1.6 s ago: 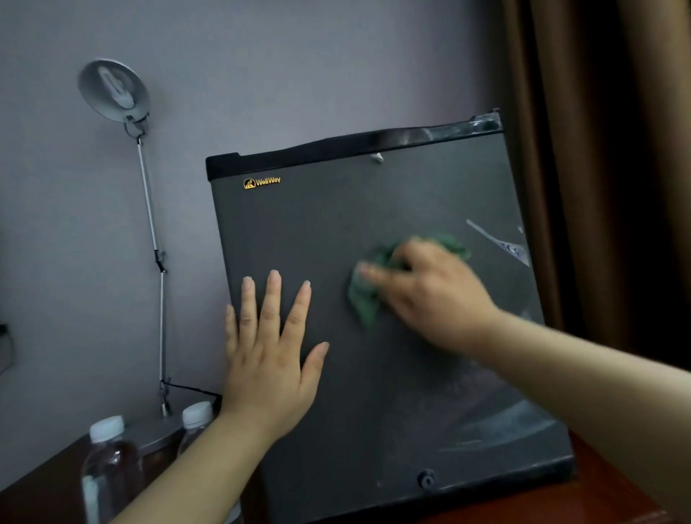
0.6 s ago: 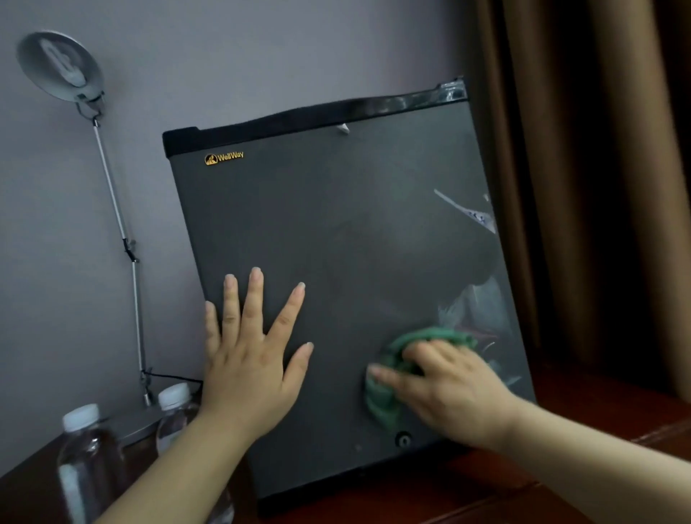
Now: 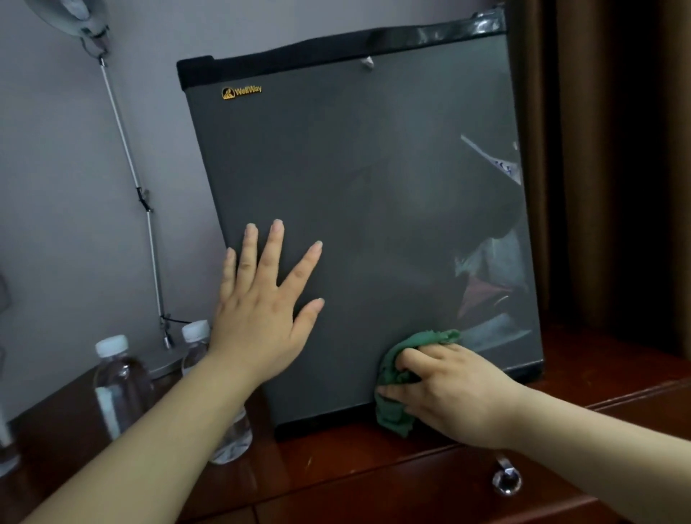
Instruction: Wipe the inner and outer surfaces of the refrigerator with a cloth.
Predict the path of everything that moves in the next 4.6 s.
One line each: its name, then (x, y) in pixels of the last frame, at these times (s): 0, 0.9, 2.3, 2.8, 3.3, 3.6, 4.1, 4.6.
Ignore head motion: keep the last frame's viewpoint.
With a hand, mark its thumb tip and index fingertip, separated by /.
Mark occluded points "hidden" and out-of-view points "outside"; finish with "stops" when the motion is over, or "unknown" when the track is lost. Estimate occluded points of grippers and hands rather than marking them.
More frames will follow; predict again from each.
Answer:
green cleaning cloth: (402, 367) (406, 388) (498, 310) (492, 312) (505, 239) (494, 255) (508, 281) (521, 316)
left hand: (317, 294)/(312, 240) (318, 316)/(309, 255) (397, 341)/(393, 278) stops
right hand: (405, 402)/(380, 387) (423, 433)/(395, 400) (452, 346)/(477, 290) (458, 347)/(463, 297) (438, 277)/(466, 212) (441, 302)/(451, 243) (456, 325)/(476, 265) (475, 347)/(494, 291)

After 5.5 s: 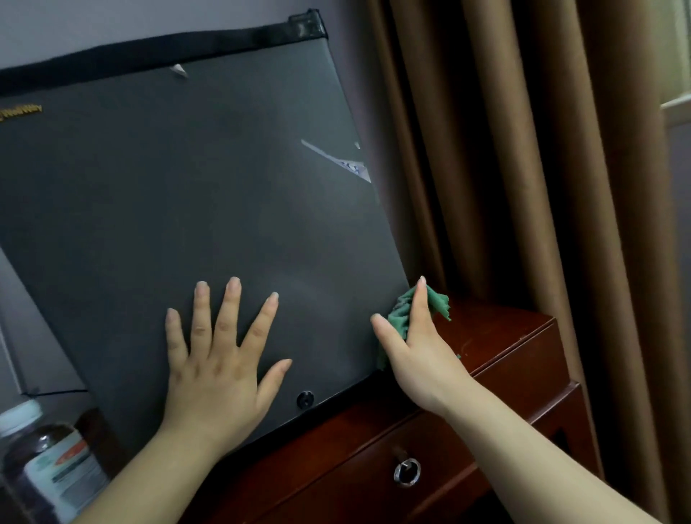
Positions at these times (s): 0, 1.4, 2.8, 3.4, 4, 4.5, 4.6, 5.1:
green cleaning cloth: (410, 311) (386, 96) (372, 93) (383, 150) (402, 176) (420, 250) (431, 280) (420, 206)
left hand: (282, 361)/(262, 299) (326, 24)/(336, 34) (312, 26)/(332, 34) (320, 27)/(334, 35) (322, 56)/(332, 40) (325, 56)/(332, 39) (328, 56)/(332, 37) (325, 37)/(331, 38)
right hand: (375, 314)/(425, 269) (337, 106)/(387, 81) (315, 74)/(364, 96) (363, 131)/(391, 162) (363, 160)/(401, 183) (376, 240)/(423, 241) (386, 278)/(436, 261) (370, 213)/(404, 187)

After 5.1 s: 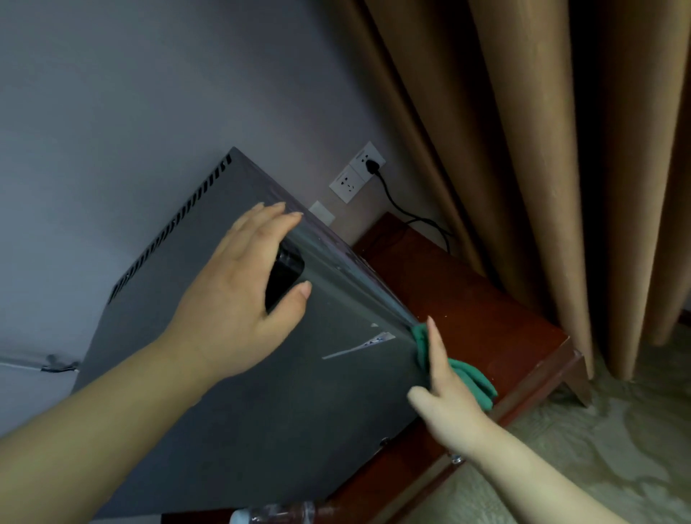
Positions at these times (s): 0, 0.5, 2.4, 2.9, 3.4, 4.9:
green cleaning cloth: (451, 370) (375, 318) hidden hidden (284, 215) hidden
left hand: (305, 279)/(294, 211) (267, 274)/(290, 211) (245, 217)/(249, 180) (240, 211)/(246, 175) (245, 222)/(237, 168) (270, 201)/(288, 186)
right hand: (409, 394)/(427, 313) (333, 399)/(312, 306) unknown

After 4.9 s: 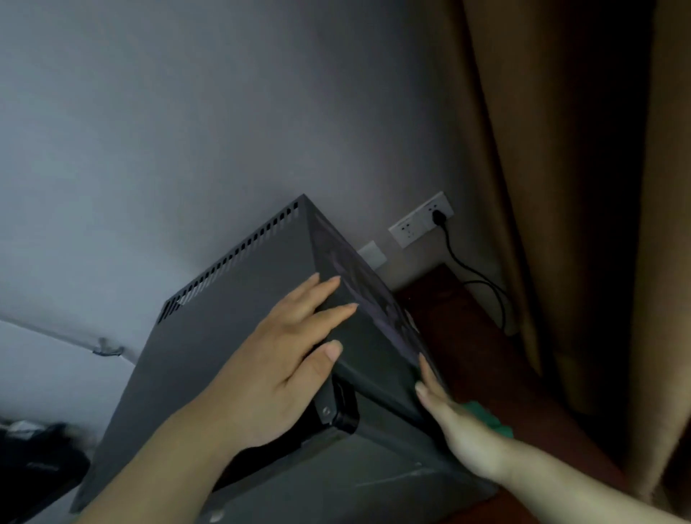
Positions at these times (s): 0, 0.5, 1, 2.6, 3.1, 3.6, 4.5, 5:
green cleaning cloth: hidden hidden (490, 442) (477, 408) (485, 406) (390, 335) (339, 281) (391, 323)
left hand: (336, 338)/(356, 302) (340, 346)/(367, 317) (358, 375)/(370, 367) (358, 354)/(362, 273) (341, 336)/(337, 265) (341, 333)/(327, 253) (284, 314)/(279, 250) (276, 314)/(267, 253)

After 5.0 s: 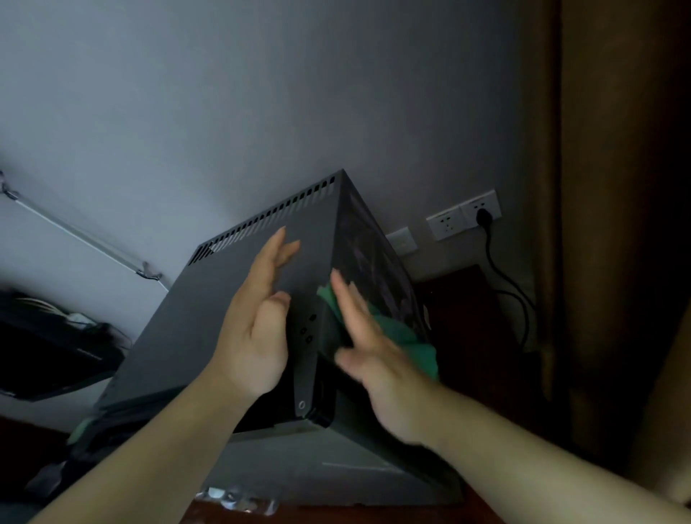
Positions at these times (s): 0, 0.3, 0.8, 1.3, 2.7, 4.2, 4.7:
green cleaning cloth: (387, 333) (343, 281) (410, 328) (409, 301) (349, 211) (366, 222) (363, 226)
left hand: (278, 297)/(284, 233) (279, 295)/(286, 232) (321, 292)/(320, 233) (323, 247)/(329, 211) (323, 241)/(334, 204) (335, 216)/(341, 180) (336, 218)/(342, 183)
right hand: (338, 358)/(332, 276) (338, 315)/(333, 260) (333, 323)/(350, 257) (350, 280)/(365, 239) (347, 208)/(358, 185) (379, 206)/(376, 210) (366, 224)/(375, 210)

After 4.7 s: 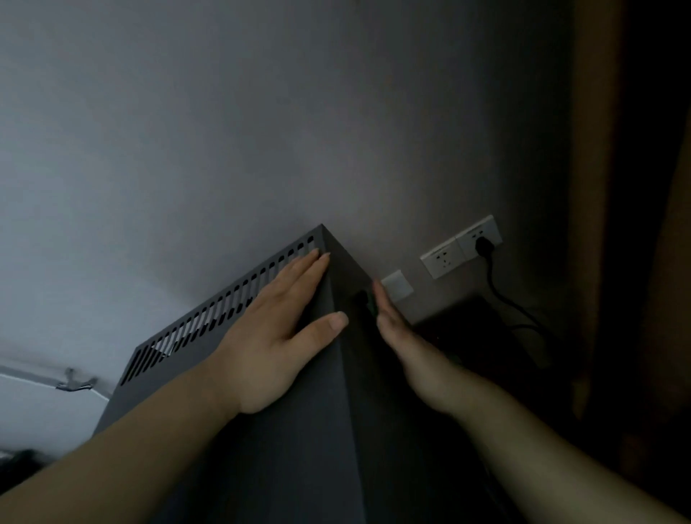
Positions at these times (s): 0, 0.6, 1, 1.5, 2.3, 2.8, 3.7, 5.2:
green cleaning cloth: (367, 303) (517, 461) (552, 505) outside (565, 508) (559, 483) (378, 286) hidden
left hand: (338, 317)/(331, 252) (339, 315)/(330, 254) (423, 416)/(441, 376) (411, 401)/(440, 370) (412, 399)/(443, 361) (415, 406)/(441, 360) (357, 283)/(354, 221) (367, 293)/(395, 276)
right hand: (376, 305)/(376, 274) (435, 433)/(428, 368) (444, 484)/(433, 401) (480, 505)/(469, 438) (463, 427)/(455, 397) (447, 380)/(447, 365) (388, 274)/(372, 271) unknown

